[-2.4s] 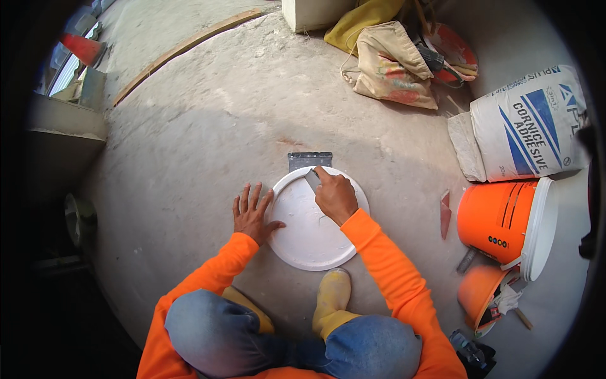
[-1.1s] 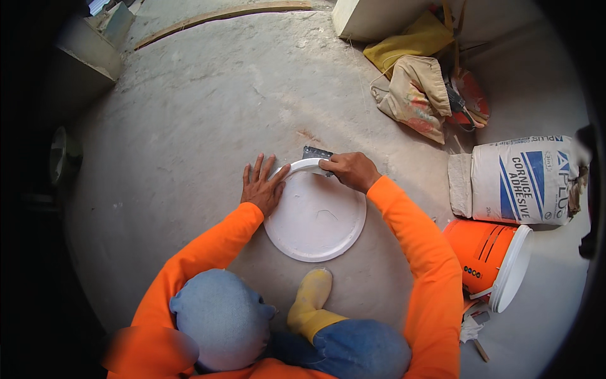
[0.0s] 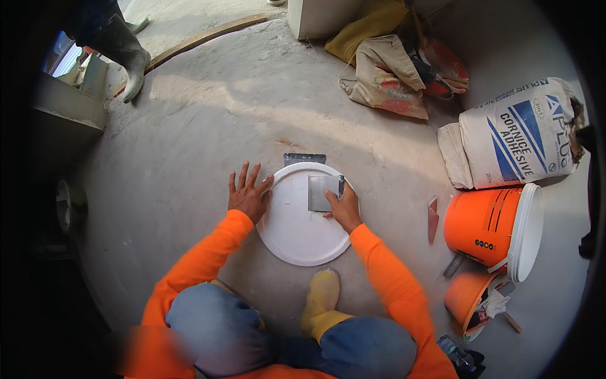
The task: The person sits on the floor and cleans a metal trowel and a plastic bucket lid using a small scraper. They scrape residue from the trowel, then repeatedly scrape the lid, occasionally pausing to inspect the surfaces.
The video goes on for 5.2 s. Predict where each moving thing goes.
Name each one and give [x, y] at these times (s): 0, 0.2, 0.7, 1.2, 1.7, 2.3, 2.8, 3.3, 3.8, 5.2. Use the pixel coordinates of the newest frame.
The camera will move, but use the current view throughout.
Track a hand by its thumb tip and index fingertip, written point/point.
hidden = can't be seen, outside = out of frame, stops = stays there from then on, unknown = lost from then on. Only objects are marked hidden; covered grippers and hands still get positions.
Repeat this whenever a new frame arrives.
flat metal scraper: [324, 193] [318, 189] [291, 167] [321, 169] [292, 174] [322, 159] [315, 162] [315, 163] [390, 225] hidden
left hand: [269, 195]/[272, 178] [267, 195]/[271, 179] [267, 196]/[265, 178] [267, 213]/[263, 176] unknown
right hand: [326, 190]/[333, 181] [319, 184]/[327, 175] [305, 170]/[298, 157] [324, 182]/[324, 167] [296, 188]/[295, 175] [329, 166]/[329, 160] [326, 164]/[321, 159] [316, 162]/[315, 160] [381, 237]/[387, 237] unknown

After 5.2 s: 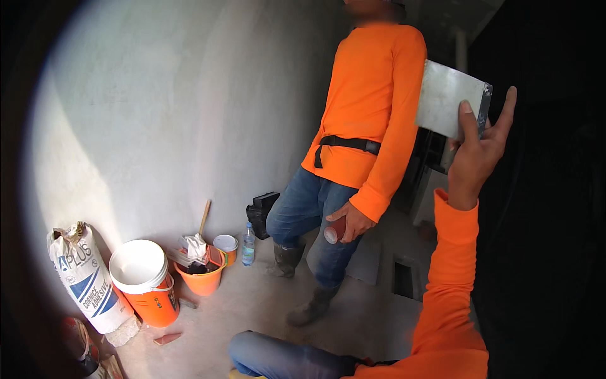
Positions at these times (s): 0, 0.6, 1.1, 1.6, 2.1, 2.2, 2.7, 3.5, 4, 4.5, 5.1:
flat metal scraper: [454, 101] [415, 134] [447, 65] [488, 32] [207, 333] [195, 341] outside outside [146, 325] [121, 310] outside
right hand: [441, 122]/[491, 94] [435, 124]/[450, 99] [463, 73]/[463, 46] [492, 40]/[507, 14] [225, 331]/[207, 314] [204, 342]/[196, 333] outside outside [145, 321]/[148, 321] [131, 304]/[129, 297] outside

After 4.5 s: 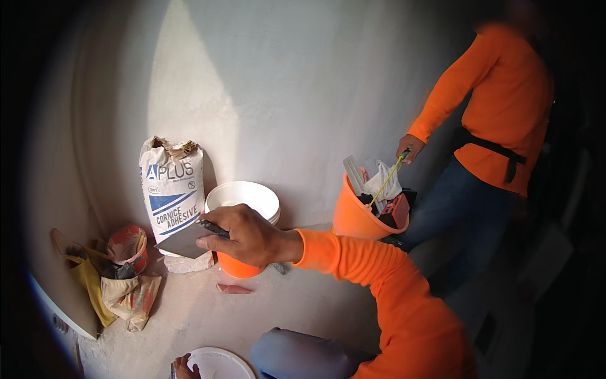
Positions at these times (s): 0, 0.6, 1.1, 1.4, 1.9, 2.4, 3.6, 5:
white plastic bucket lid: [218, 370] outside outside outside outside outside outside outside
flat metal scraper: [190, 240] [227, 366] [205, 363] [205, 369] [203, 368] [206, 367] [202, 374] [217, 349]
left hand: [194, 365]/[186, 352] outside outside outside outside outside outside outside/[186, 371]
right hand: [210, 239]/[212, 230] [226, 365]/[224, 363] [213, 364]/[207, 358] [211, 368]/[210, 363] [209, 369]/[206, 362] [206, 371]/[203, 364] [210, 370]/[206, 369] [223, 350]/[219, 346]

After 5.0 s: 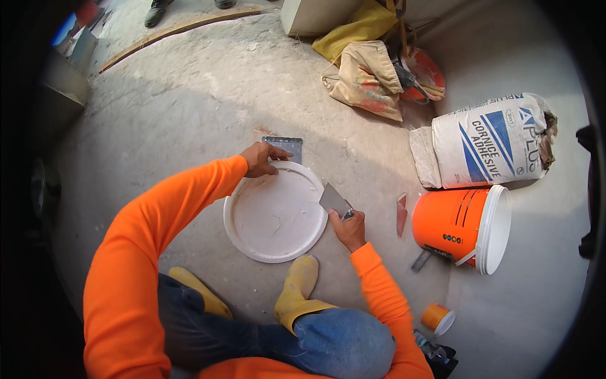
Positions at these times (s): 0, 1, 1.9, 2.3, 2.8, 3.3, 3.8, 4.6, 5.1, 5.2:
flat metal scraper: [335, 202] [321, 181] [308, 195] [292, 205] [292, 205] [292, 205] [292, 205] [292, 205] [300, 216] [303, 217]
dark corded power tool: [404, 76] [404, 76] [404, 76] [404, 76] [389, 70] [441, 57] outside hidden hidden hidden
left hand: [277, 173]/[292, 158] [298, 171]/[309, 161] [286, 168]/[294, 156] [250, 154]/[252, 129] unknown
right hand: [333, 209]/[337, 203] [333, 199]/[328, 184] [306, 201]/[313, 200] [384, 118]/[392, 109] [384, 82]/[386, 64] [448, 67]/[453, 51] outside/[456, 3] outside [306, 226]/[321, 213] [309, 225]/[324, 217]

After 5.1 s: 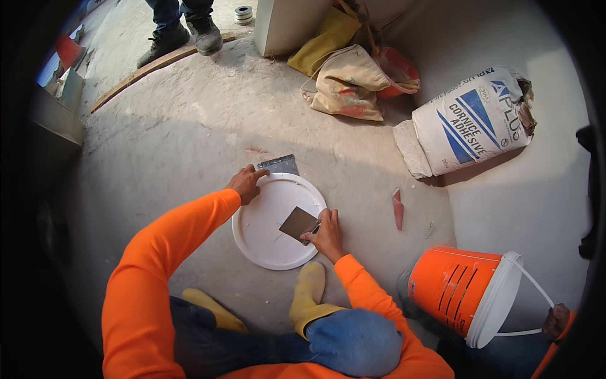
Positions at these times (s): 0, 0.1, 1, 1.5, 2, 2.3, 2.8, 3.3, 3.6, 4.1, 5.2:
flat metal scraper: [300, 226] [303, 226] [327, 209] [327, 207] [323, 200] [321, 199] [315, 189] [333, 183] [307, 184] [309, 174] [315, 183]
left hand: [257, 190]/[266, 173] [261, 189]/[271, 172] [263, 195]/[279, 175] [261, 194]/[277, 175] unknown
right hand: [307, 234]/[320, 219] [310, 232]/[323, 223] [330, 212]/[334, 207] [331, 212]/[334, 205] [327, 204]/[328, 197] [327, 200]/[328, 195] [319, 197]/[324, 194] [330, 192]/[334, 188] [316, 190]/[311, 181] [317, 182]/[313, 174] [316, 188]/[317, 181]

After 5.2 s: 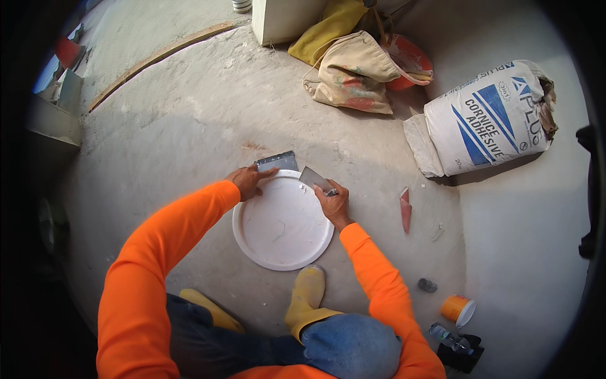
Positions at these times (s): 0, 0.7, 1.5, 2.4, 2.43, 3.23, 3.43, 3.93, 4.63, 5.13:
white plastic bucket lid: [283, 220] [284, 220] [284, 220] [283, 219] [283, 219] [291, 216] [294, 215] [299, 255] [284, 212] [291, 224]
flat metal scraper: [317, 181] [304, 178] [310, 168] [312, 162] [318, 162] [338, 189] [334, 182] [341, 180] [338, 185] [342, 196]
left hand: [258, 195]/[278, 169] [258, 194]/[277, 169] [260, 193]/[259, 172] [258, 194]/[253, 175] [256, 194]/[249, 175] [282, 178]/[288, 163] [293, 174]/[299, 162] [310, 214]/[316, 202] [311, 170]/[317, 161] [315, 181]/[322, 172]
right hand: [318, 186]/[319, 179] [308, 183]/[307, 175] [305, 171]/[313, 161] [308, 169]/[317, 166] [312, 165]/[321, 164] [340, 198]/[342, 190] [344, 188]/[341, 180] [345, 185]/[346, 180] [342, 193]/[342, 184] [347, 205]/[345, 193]

